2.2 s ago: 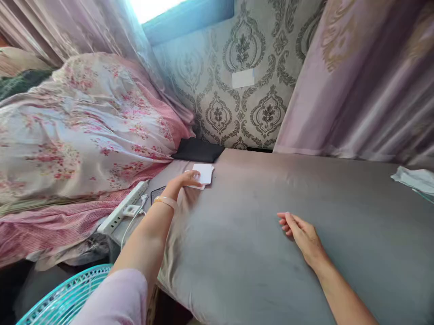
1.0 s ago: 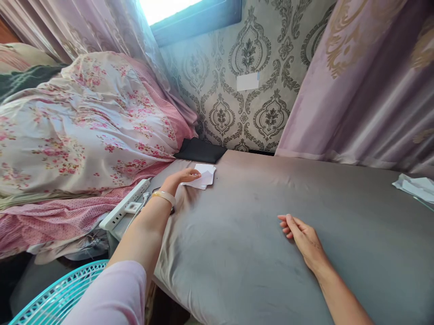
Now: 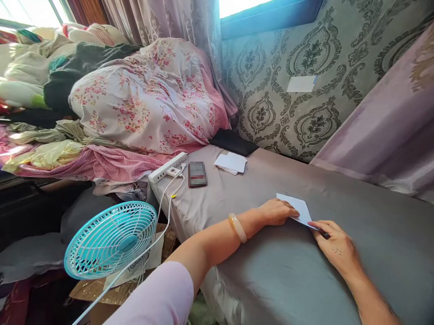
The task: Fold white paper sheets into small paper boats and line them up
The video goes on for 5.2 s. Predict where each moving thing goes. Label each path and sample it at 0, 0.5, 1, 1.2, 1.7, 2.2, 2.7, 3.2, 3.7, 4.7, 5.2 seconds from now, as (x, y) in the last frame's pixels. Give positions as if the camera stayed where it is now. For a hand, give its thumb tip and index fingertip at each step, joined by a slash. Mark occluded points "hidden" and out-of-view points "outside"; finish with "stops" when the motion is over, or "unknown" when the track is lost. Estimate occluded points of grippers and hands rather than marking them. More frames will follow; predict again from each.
left hand: (285, 215)/(297, 221) (279, 214)/(292, 220) (280, 215)/(297, 221) (279, 215)/(295, 217) (286, 218)/(294, 225) (288, 211)/(282, 216) (286, 210)/(288, 207) (297, 222)/(297, 225) (285, 209)/(281, 209) (288, 217)/(292, 221) (289, 212)/(284, 216)
right hand: (313, 230)/(307, 225) (313, 232)/(301, 226) (314, 233)/(306, 214) (311, 237)/(302, 215) (318, 240)/(306, 228) (316, 222)/(321, 237) (315, 225)/(320, 231) (318, 231)/(311, 225) (329, 230)/(320, 223) (323, 235)/(310, 232) (317, 222)/(321, 236)

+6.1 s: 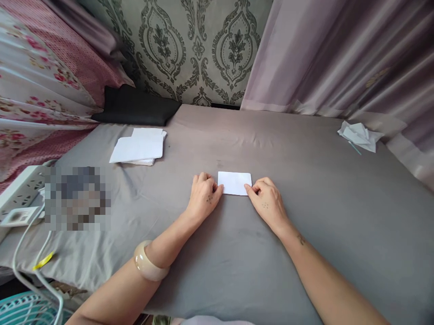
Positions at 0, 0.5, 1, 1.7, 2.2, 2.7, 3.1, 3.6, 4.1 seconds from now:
white paper sheet: (235, 183) (235, 183) (235, 184) (243, 184) (245, 189) stops
left hand: (221, 186)/(216, 194) (222, 195)/(231, 195) (204, 206)/(220, 195) (237, 190)/(240, 192) (241, 191)/(243, 186) (235, 196)/(236, 196) (236, 195)/(233, 198) (238, 191)/(233, 195) (236, 187)/(232, 193)
right hand: (247, 186)/(254, 197) (250, 191)/(239, 192) (251, 203)/(242, 194) (255, 193)/(250, 193) (257, 192)/(253, 192) (256, 200)/(243, 196) (251, 196)/(247, 198) (252, 189)/(256, 200) (253, 188)/(257, 199)

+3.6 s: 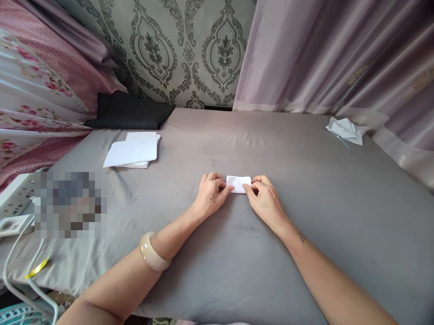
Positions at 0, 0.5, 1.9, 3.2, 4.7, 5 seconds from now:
left hand: (232, 188)/(227, 193) (230, 184)/(226, 191) (230, 183)/(225, 191) (222, 200)/(228, 199) (233, 198)/(239, 193) (232, 196)/(242, 191)
right hand: (246, 185)/(250, 196) (247, 185)/(251, 195) (247, 183)/(249, 190) (230, 206)/(230, 187) (246, 190)/(243, 182) (248, 190)/(242, 183)

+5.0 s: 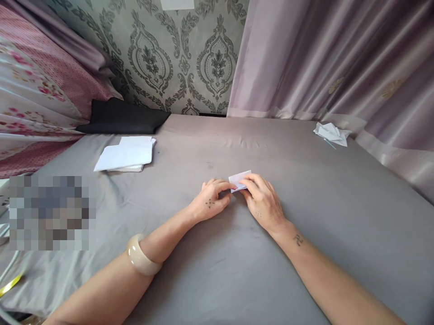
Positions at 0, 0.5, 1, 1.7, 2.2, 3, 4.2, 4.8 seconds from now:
white paper sheet: (239, 181) (230, 183) (228, 182) stops
left hand: (229, 196)/(239, 191) (217, 192)/(228, 185) (224, 196)/(230, 193) (223, 188)/(225, 191) (223, 187)/(224, 191) (225, 187)/(223, 191) (223, 187)/(221, 187) (218, 187)/(212, 177)
right hand: (245, 189)/(239, 183) (243, 192)/(235, 194) (243, 195)/(233, 183) (239, 187)/(239, 192) (238, 186)/(242, 192) (238, 185)/(242, 192) (248, 185)/(240, 183) (225, 203)/(228, 189)

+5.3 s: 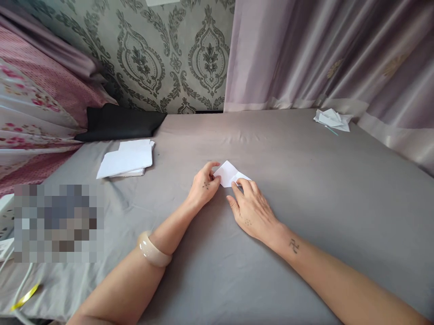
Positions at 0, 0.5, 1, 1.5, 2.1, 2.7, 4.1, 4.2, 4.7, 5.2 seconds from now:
white paper sheet: (229, 174) (228, 183) (232, 181) (234, 182) (234, 182) (234, 182) (232, 181) (232, 180) (231, 181) (228, 181)
left hand: (217, 178)/(221, 167) (227, 204)/(232, 193) (230, 199)/(238, 199) (228, 189)/(232, 194) (230, 187)/(227, 192) (230, 188)/(225, 191) (227, 183)/(222, 189) (227, 183)/(222, 189) (227, 182)/(223, 188) (231, 222)/(232, 196)
right hand: (230, 198)/(231, 184) (238, 195)/(230, 188) (245, 196)/(232, 196) (254, 199)/(235, 199) (256, 199)/(238, 200) (256, 200)/(234, 199) (254, 199)/(234, 201) stops

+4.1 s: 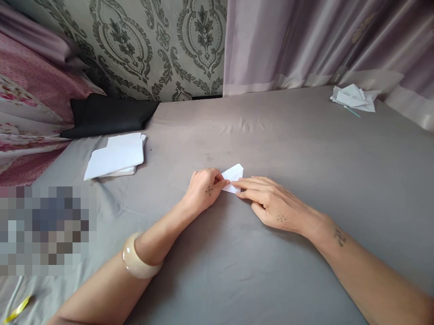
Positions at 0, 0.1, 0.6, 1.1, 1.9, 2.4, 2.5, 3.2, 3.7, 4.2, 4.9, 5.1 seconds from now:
left hand: (228, 181)/(222, 187) (228, 180)/(222, 187) (228, 179)/(223, 186) (233, 228)/(233, 196) (219, 208)/(213, 187) (248, 215)/(244, 196) (249, 215)/(243, 197) (240, 216)/(241, 197) (232, 209)/(236, 194) (218, 182)/(218, 179) (230, 181)/(230, 172) (230, 182)/(229, 173)
right hand: (259, 199)/(236, 201) (257, 198)/(235, 200) (254, 198)/(234, 200) (256, 197)/(235, 199) (257, 197)/(237, 199) (253, 188)/(233, 184) (252, 177)/(236, 170) (255, 184)/(244, 184) (243, 205)/(236, 199) (238, 204)/(233, 195) (239, 184)/(237, 185) (240, 183)/(242, 170)

